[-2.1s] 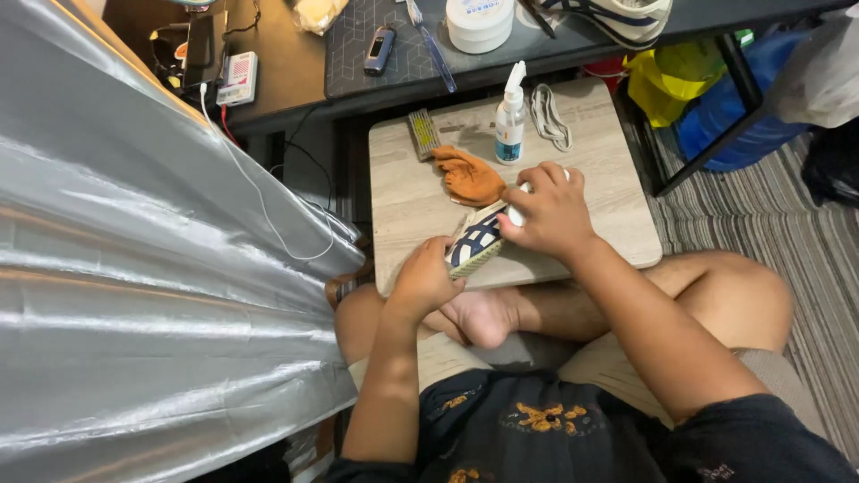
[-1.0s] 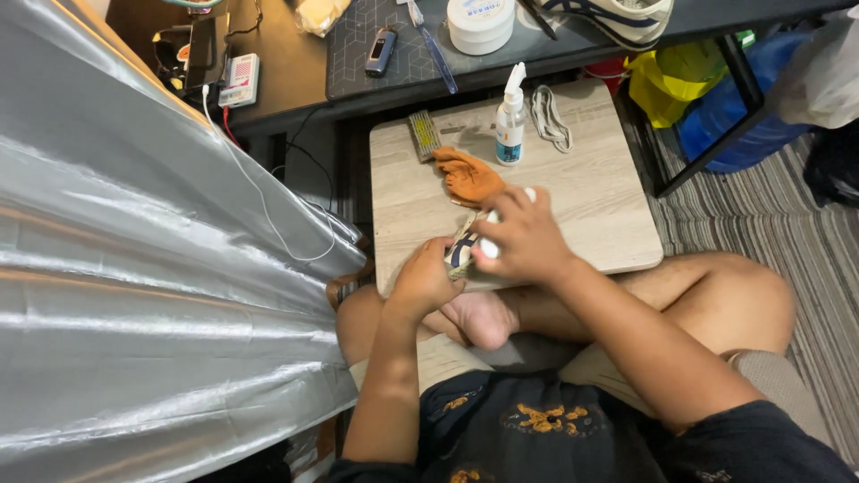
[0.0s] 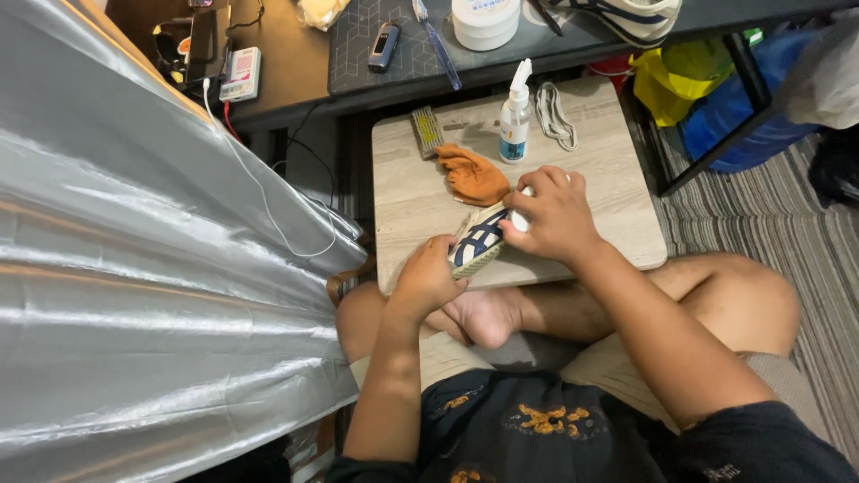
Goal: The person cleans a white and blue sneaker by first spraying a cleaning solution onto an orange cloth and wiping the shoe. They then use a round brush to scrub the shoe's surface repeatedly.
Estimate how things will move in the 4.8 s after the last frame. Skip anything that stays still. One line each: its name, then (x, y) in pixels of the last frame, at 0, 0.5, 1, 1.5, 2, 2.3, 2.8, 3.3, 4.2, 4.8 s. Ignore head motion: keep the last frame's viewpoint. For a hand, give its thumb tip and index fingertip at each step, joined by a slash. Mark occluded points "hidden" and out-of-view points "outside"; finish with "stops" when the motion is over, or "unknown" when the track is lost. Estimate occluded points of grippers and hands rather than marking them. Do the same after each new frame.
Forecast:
white and blue sneaker: (475, 241) (475, 241) (443, 259) (449, 250) (445, 250) (438, 254) (457, 247) (459, 244) (450, 245) (433, 256)
round white scrub brush: (523, 209) (518, 219) (484, 240) (523, 215) (527, 210) (479, 245) (556, 191) (580, 196) (576, 204) (576, 204)
clear spray bottle: (514, 125) (514, 125) (514, 125) (514, 125) (514, 125) (514, 125) (514, 125) (514, 125) (520, 121) (552, 125)
right hand: (500, 226)/(508, 206) (493, 237)/(499, 214) (466, 258)/(470, 237) (511, 225)/(519, 209) (518, 222)/(527, 205) (461, 265)/(468, 244) (558, 179)/(564, 165) (577, 215)/(625, 180) (494, 132)/(551, 80) (534, 144)/(562, 101)

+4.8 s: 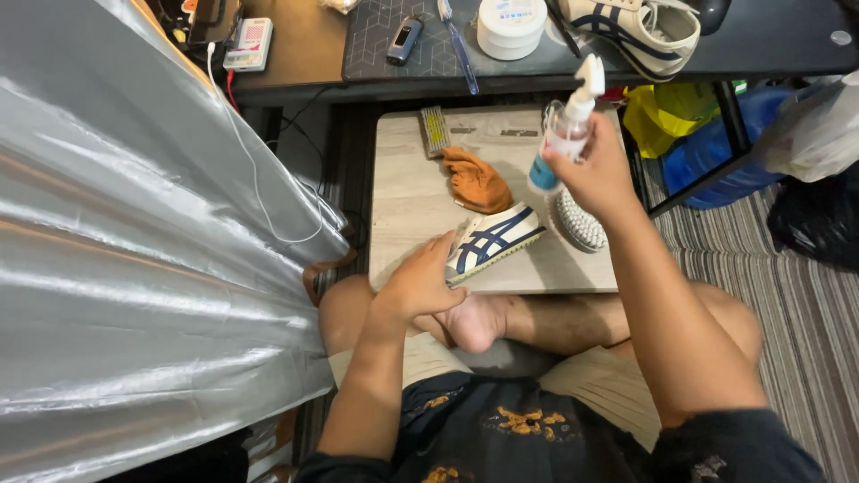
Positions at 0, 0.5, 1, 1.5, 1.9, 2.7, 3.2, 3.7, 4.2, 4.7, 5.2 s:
white and blue sneaker: (483, 247) (546, 259) stops
clear spray bottle: (564, 140) (572, 208) (592, 240) (546, 259) (532, 283) (531, 295) (534, 303) (544, 276) (541, 276) (567, 272) (518, 281)
orange cloth: (476, 181) (476, 181) (480, 188) (514, 151) (499, 193) (486, 211) (481, 222) (498, 249) (504, 248) (494, 236) (491, 251)
left hand: (471, 297)/(454, 232) (466, 248)/(443, 200) (457, 176)/(460, 168) (496, 185)/(478, 131) (510, 219)/(491, 203) (503, 230)/(482, 232) (492, 239)/(481, 236) (509, 242)/(513, 264) (524, 265)/(515, 276) (499, 245)/(496, 256) (498, 250)/(503, 239)
right hand: (544, 155)/(575, 118) (563, 219)/(579, 187) (597, 249)/(581, 203) (535, 266)/(541, 220) (522, 292)/(526, 244) (523, 295)/(520, 260) (518, 315)/(506, 288) (519, 297)/(545, 239) (512, 296)/(540, 242) (535, 284)/(570, 243) (498, 309)/(517, 261)

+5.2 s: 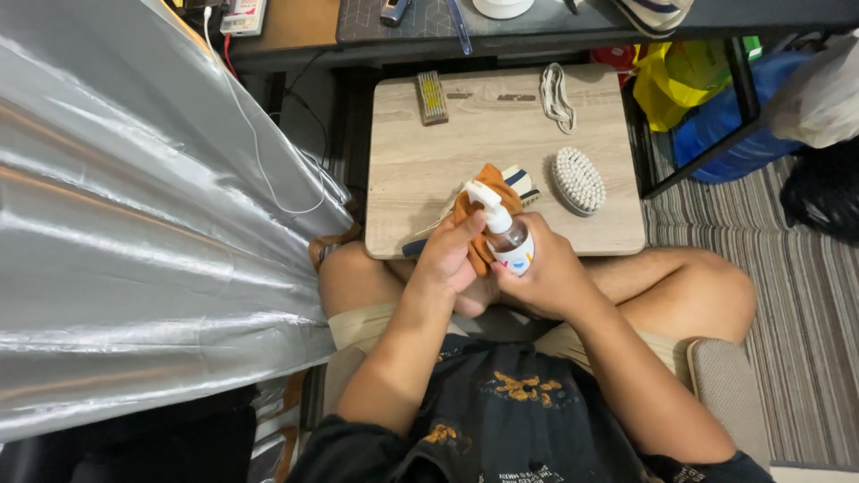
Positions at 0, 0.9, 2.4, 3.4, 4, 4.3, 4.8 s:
clear spray bottle: (509, 243) (530, 239) (512, 250) (517, 286) (512, 281) (525, 300) (494, 278)
orange cloth: (481, 212) (490, 214) (494, 200) (445, 195) (459, 222) (459, 232) (455, 218)
left hand: (487, 210)/(493, 200) (517, 231)/(506, 224) (488, 214)/(489, 202) (462, 200)/(452, 197) (447, 211)/(461, 209) (465, 235)/(460, 217) (440, 206)/(451, 203)
right hand: (488, 269)/(508, 223) (505, 258)/(530, 219) (492, 270)/(513, 229) (514, 309)/(488, 286) (499, 302)/(491, 276) (533, 307)/(484, 297) (473, 306)/(488, 261)

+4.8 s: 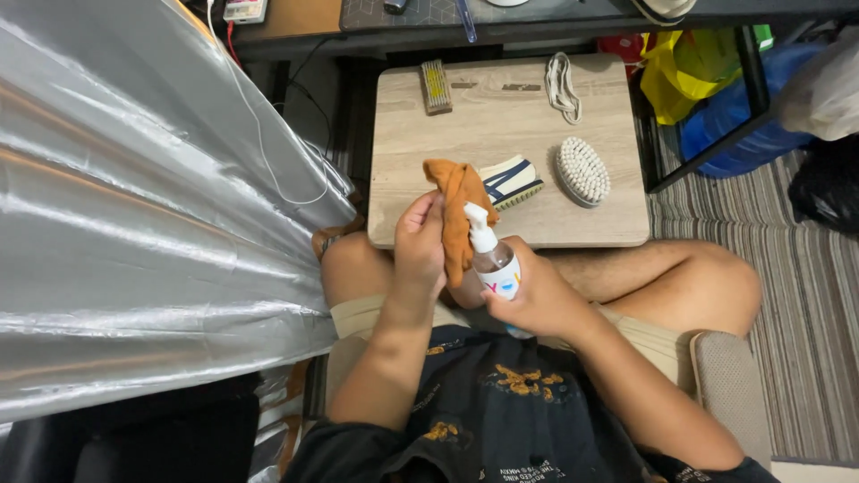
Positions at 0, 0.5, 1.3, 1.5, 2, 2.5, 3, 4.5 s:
clear spray bottle: (498, 271) (511, 263) (509, 272) (515, 267) (518, 232) (499, 257) (501, 252) (540, 276)
orange cloth: (459, 211) (476, 207) (467, 198) (472, 199) (486, 222) (460, 220) (458, 217) (417, 272)
left hand: (444, 198)/(456, 195) (478, 210)/(478, 195) (473, 215)/(469, 212) (476, 211)/(471, 211) (502, 221)/(499, 214) (475, 220)/(471, 208) (477, 221)/(474, 212) (429, 252)/(431, 225)
right hand: (477, 298)/(492, 253) (491, 275)/(504, 246) (488, 281)/(491, 262) (487, 278)/(493, 259) (512, 239)/(522, 197) (523, 228)/(529, 235) (471, 281)/(508, 196) (515, 221)/(503, 238)

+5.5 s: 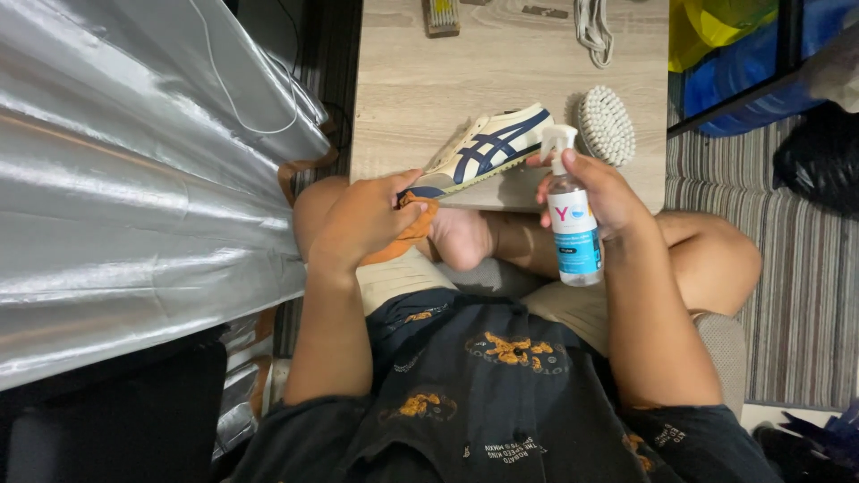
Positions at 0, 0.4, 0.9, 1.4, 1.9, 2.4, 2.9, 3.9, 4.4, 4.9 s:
round white scrub brush: (605, 126) (605, 126) (605, 126) (605, 126) (605, 126) (618, 116) (656, 146) (610, 156) (644, 137) (684, 133)
clear spray bottle: (570, 217) (611, 162) outside outside outside stops
orange cloth: (407, 227) (398, 226) (323, 150) (388, 58) outside (495, 34) (468, 43) stops
left hand: (421, 205)/(424, 170) (407, 206)/(405, 166) (254, 118)/(335, 119) (378, 49)/(396, 41) (478, 4)/outside (502, 46)/outside (464, 212)/(450, 130) (467, 196)/(459, 154) (472, 197)/(458, 154) (475, 195)/(457, 155)
right hand: (566, 152)/(540, 166) (606, 138)/(635, 95) outside outside (597, 148)/(655, 105) (585, 143)/(644, 105) (685, 151)/(633, 133) (630, 163)/(624, 127) (689, 127)/(640, 112) (780, 106)/(687, 99)

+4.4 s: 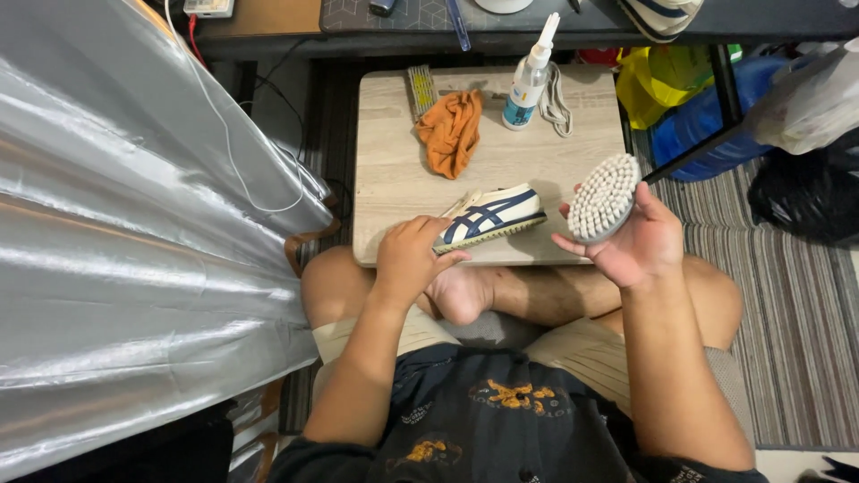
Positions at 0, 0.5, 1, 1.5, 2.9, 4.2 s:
round white scrub brush: (604, 199) (633, 195) (573, 207) (554, 205) (552, 195) (560, 194)
right hand: (642, 186)/(600, 176) (707, 167)/(636, 165) (542, 220)/(566, 182) (531, 216)/(556, 182) (522, 207)/(536, 186) (527, 199)/(538, 179)

